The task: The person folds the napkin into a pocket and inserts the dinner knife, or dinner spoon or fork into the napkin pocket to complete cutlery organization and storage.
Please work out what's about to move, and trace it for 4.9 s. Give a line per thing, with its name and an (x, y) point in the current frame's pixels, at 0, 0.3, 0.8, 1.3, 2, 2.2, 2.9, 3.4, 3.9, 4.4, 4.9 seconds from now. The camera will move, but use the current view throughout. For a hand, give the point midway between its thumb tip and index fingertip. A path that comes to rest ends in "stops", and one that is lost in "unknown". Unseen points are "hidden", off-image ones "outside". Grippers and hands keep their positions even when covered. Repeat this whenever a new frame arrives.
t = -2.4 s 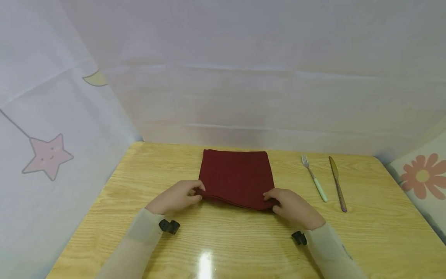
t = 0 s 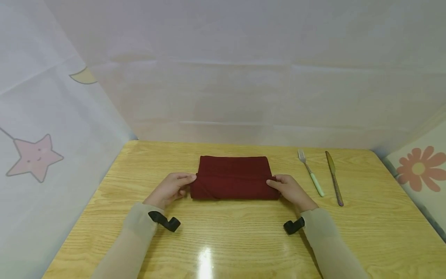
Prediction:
right hand: (261, 182) (260, 183) (260, 183) (260, 181) (264, 183) (264, 179) (233, 207) (256, 181) (261, 169) stops

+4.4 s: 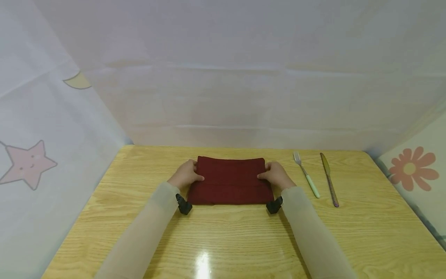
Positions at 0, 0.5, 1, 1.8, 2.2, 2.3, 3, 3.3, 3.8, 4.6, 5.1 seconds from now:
dark red cloth napkin: (231, 181) (231, 178) (231, 186) (234, 192) (234, 195) (234, 196) (234, 195) (233, 194) (233, 194) (234, 192) (233, 187)
left hand: (194, 170) (194, 165) (191, 177) (198, 197) (196, 200) (196, 206) (198, 209) (218, 192) (217, 200) unknown
right hand: (256, 174) (258, 172) (259, 182) (258, 197) (264, 201) (264, 203) (262, 205) (239, 189) (233, 191) (252, 186) (249, 179)

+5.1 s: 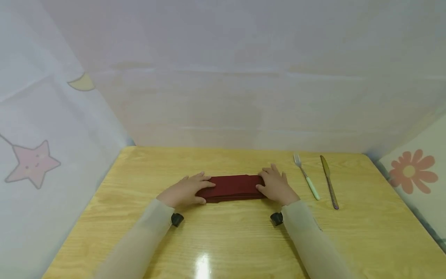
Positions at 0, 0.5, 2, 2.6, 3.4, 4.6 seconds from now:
left hand: (205, 193) (201, 184) (198, 195) (196, 194) (198, 194) (199, 196)
right hand: (249, 180) (212, 188) (210, 195) (208, 194) (205, 196) (209, 200)

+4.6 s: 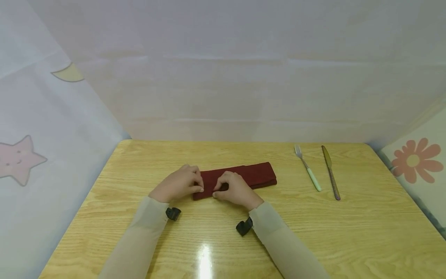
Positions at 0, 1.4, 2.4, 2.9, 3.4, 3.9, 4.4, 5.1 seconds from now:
left hand: (197, 191) (196, 190) (194, 187) (195, 190) (194, 183) (195, 170) (193, 164) (194, 173)
right hand: (208, 194) (208, 196) (257, 185) (260, 185) (258, 187) (260, 177) (266, 163) (265, 168)

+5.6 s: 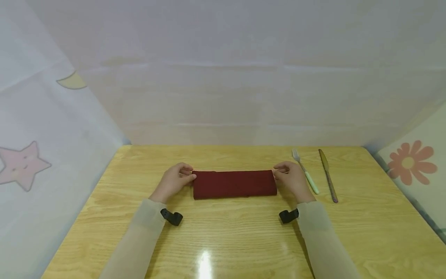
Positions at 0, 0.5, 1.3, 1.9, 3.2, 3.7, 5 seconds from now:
left hand: (189, 172) (204, 181) (209, 195) (213, 192) (213, 198) (213, 192) unknown
right hand: (268, 171) (259, 182) (261, 174) (255, 179) (238, 182) (236, 184) (303, 175)

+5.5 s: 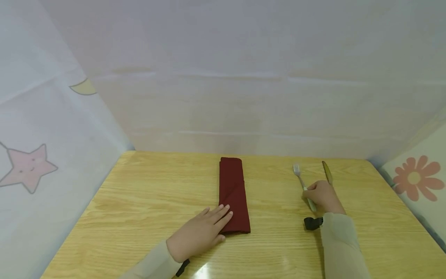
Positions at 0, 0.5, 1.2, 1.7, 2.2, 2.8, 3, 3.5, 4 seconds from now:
fork with pale green handle: (305, 187) (293, 183) (258, 171) (241, 162) (231, 162) (226, 173) (227, 174) (227, 175) (226, 182)
right hand: (299, 197) (289, 189) (251, 179) (233, 169) (224, 166) (220, 179) (219, 177) (219, 169) (219, 178)

